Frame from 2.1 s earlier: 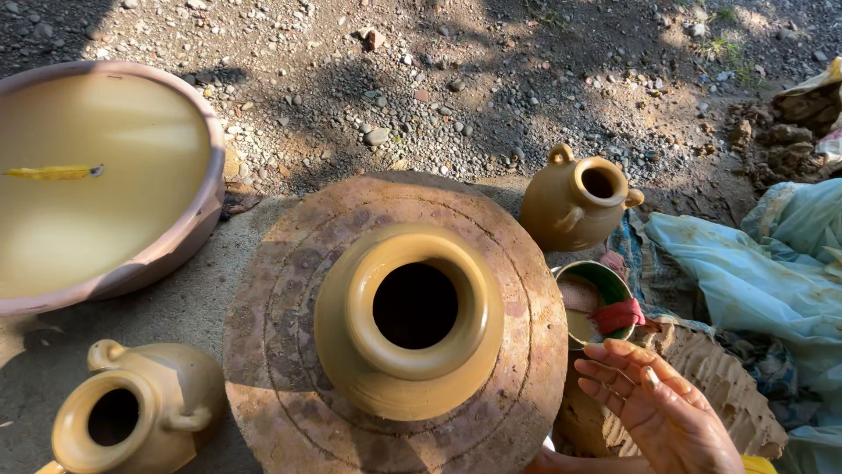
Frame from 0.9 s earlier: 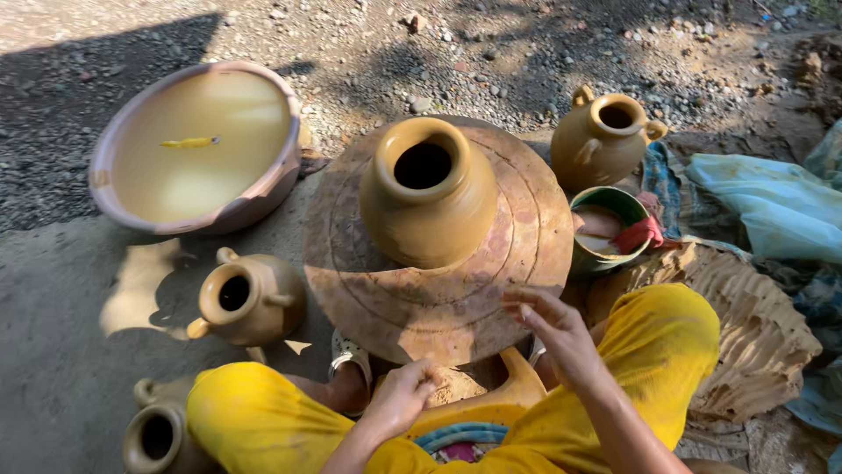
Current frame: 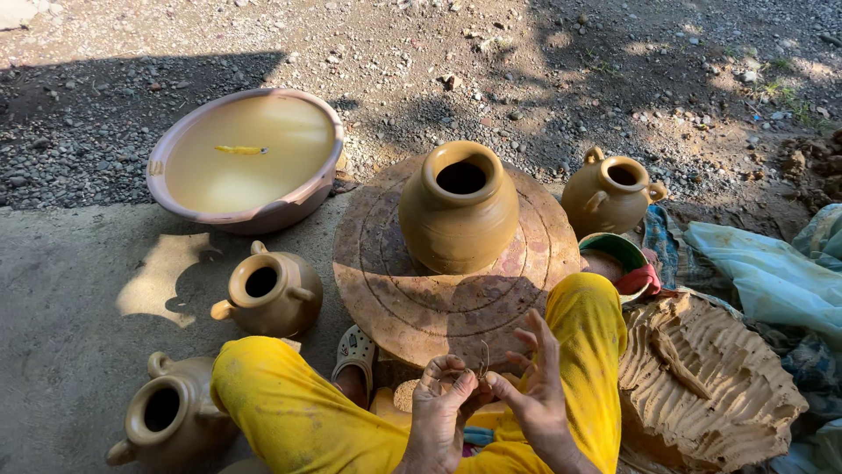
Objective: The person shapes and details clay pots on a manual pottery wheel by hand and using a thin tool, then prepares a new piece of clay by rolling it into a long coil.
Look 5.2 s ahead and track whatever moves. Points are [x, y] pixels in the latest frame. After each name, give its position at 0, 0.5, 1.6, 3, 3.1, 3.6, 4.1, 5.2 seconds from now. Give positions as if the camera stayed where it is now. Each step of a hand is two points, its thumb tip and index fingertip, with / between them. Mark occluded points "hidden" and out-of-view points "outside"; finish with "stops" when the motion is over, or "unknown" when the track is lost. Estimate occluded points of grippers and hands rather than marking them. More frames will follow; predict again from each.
thin scoring stick: [480, 369] [472, 366] [496, 252] [482, 228] [479, 237] [481, 238] [489, 251] [486, 249]
left hand: [471, 371]/[462, 365] [461, 374]/[462, 361] [424, 378]/[394, 317] [429, 380]/[397, 318] [428, 382]/[397, 319] [429, 380]/[397, 317] [431, 378]/[396, 315] [433, 375]/[393, 314]
right hand: [490, 372]/[525, 315] [483, 375]/[479, 369] [499, 258]/[502, 252] [486, 233]/[489, 234] [483, 236]/[485, 238] [489, 241]/[490, 244] [493, 254]/[493, 257] [489, 252]/[489, 255]

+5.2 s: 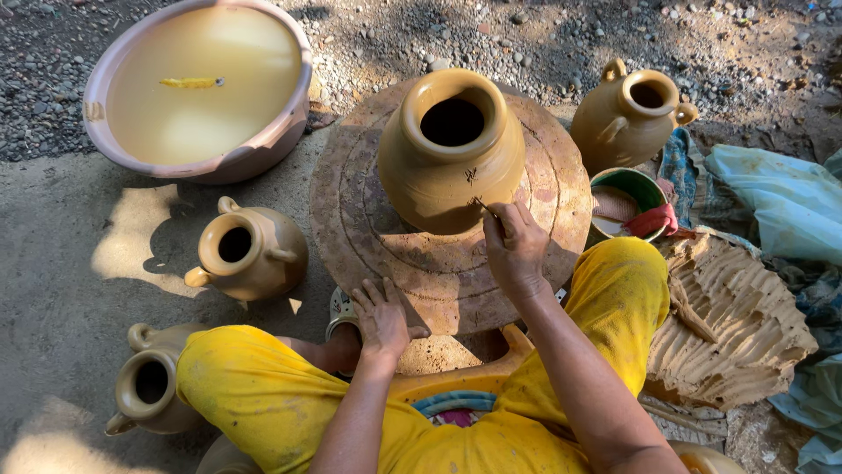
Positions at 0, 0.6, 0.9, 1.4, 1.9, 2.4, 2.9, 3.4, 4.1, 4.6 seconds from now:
round pottery wheel: [451, 207] [451, 207] [450, 211] [441, 224] [438, 223] [435, 222] [428, 224] stops
clay pot without handles: [451, 153] [451, 153] [445, 155] [436, 166] [431, 165] [428, 163] [421, 167] stops
thin scoring stick: [485, 208] [493, 259] [538, 284] [537, 315] [518, 303] [504, 272] [470, 207] [462, 200] [457, 209] [465, 210]
left hand: [427, 338]/[383, 275] [415, 327]/[372, 268] [381, 312]/[340, 253] [371, 298]/[320, 286] [371, 300]/[319, 291] [379, 300]/[328, 301] [390, 318]/[320, 297] [382, 324]/[316, 295] stops
right hand: [489, 211]/[490, 215] [503, 267]/[501, 265] [553, 294]/[548, 290] [554, 322]/[547, 313] [532, 313]/[525, 304] [513, 282]/[512, 274] [475, 212]/[475, 217] [466, 204]/[470, 205] [465, 206]/[464, 211] [474, 208]/[474, 212]

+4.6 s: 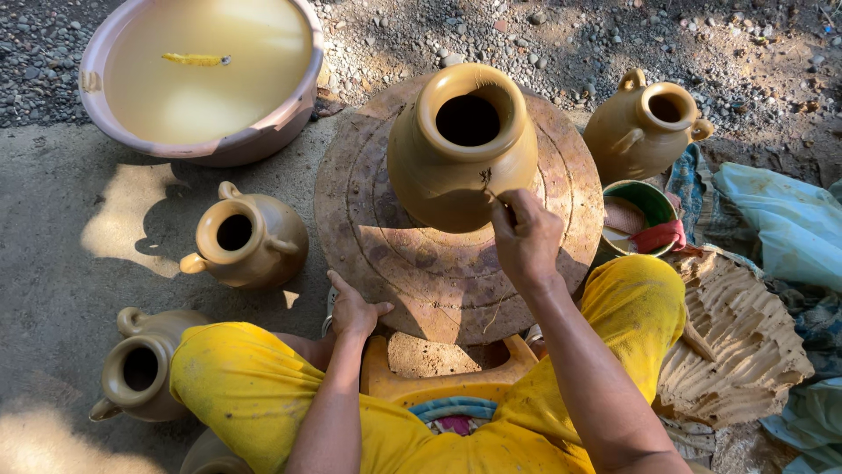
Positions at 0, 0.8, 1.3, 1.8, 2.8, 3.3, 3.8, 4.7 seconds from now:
clay pot without handles: [462, 149] [462, 149] [462, 149] [462, 149] [464, 141] [461, 144] [461, 149] [482, 151]
thin scoring stick: [493, 196] [497, 206] [488, 209] [501, 268] [544, 327] [516, 293] [518, 298] [503, 199]
left hand: [390, 305]/[323, 273] [389, 303]/[324, 270] [389, 306]/[323, 273] [375, 297]/[320, 260] [376, 279]/[349, 281] [375, 283]/[352, 290] [358, 272]/[348, 282] [427, 329]/[374, 277]
right hand: [503, 195]/[503, 199] [500, 213]/[498, 219] [493, 217]/[491, 222] [508, 274]/[508, 278] [566, 332]/[559, 331] [530, 301]/[526, 301] [526, 306]/[526, 305] [506, 205]/[510, 204]

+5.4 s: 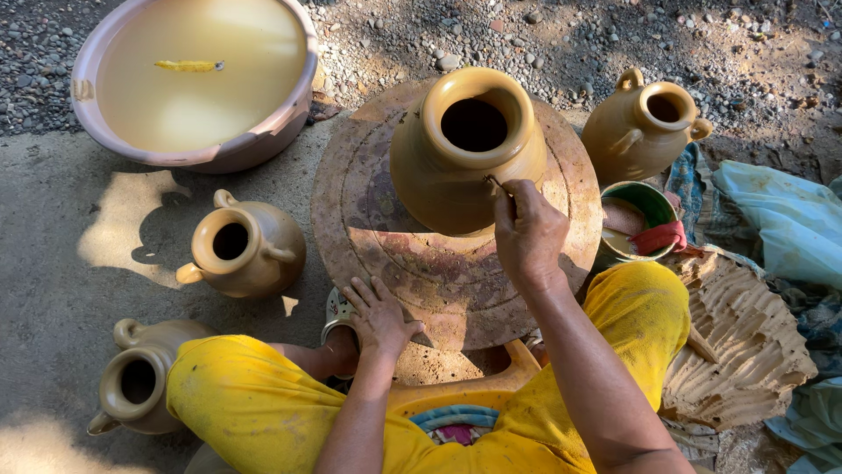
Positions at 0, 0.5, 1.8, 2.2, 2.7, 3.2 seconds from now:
thin scoring stick: [500, 187] [498, 191] [492, 221] [499, 253] [494, 364] hidden
left hand: [424, 328]/[370, 278] [424, 329]/[373, 281] [424, 325]/[373, 275] [434, 325]/[393, 275] [478, 354]/[479, 353] [431, 361]/[427, 343]
right hand: [503, 191]/[504, 191] [503, 197]/[505, 200] [493, 222]/[492, 229] [509, 260]/[507, 262] [521, 367]/[510, 361] [478, 369]/[473, 358]

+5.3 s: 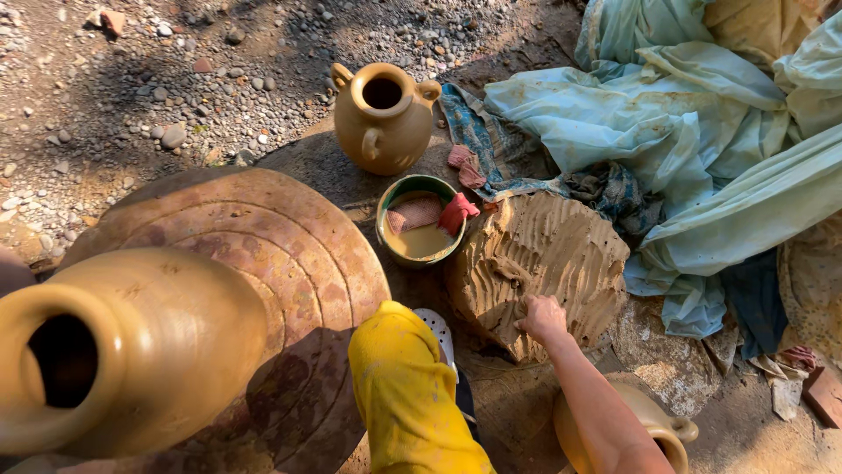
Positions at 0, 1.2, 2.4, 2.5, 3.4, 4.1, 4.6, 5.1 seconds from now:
right hand: [516, 325]/[529, 304] [515, 345]/[530, 325] outside outside outside outside outside outside

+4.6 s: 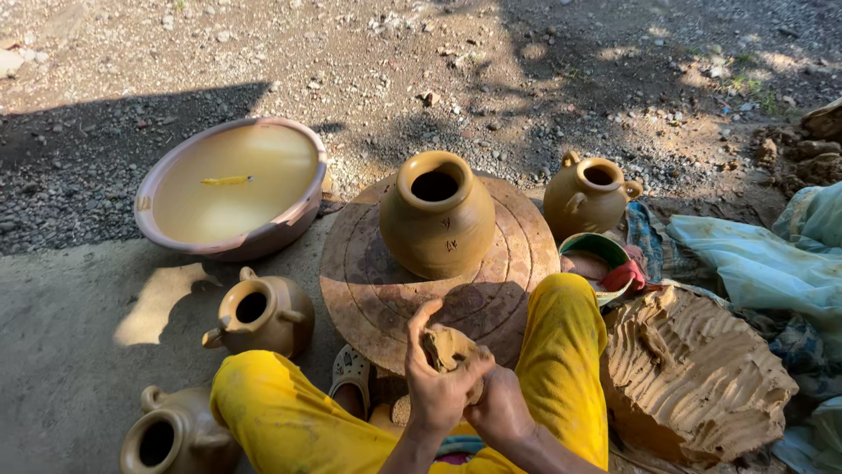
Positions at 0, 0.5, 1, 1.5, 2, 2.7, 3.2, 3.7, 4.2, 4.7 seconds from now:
hand-sized piece of clay: [451, 355] [449, 348] [495, 351] [485, 316] [490, 294] [495, 329] [482, 337] [495, 335] [499, 321] [508, 323]
left hand: [492, 368]/[438, 304] [495, 380]/[422, 301] [524, 409]/[477, 295] [524, 382]/[523, 358] [508, 322]/[456, 275] [506, 409]/[510, 350] [505, 377]/[495, 330] [516, 397]/[498, 313] [548, 386]/[525, 319] [531, 396]/[522, 335]
right hand: [459, 391]/[464, 364] [475, 395]/[479, 331] [491, 379]/[485, 353] [456, 345]/[466, 316] [462, 281]/[477, 259] [466, 302]/[468, 284] [439, 321]/[453, 303] [447, 293]/[440, 283] [460, 262]/[453, 262] [493, 238]/[478, 235]

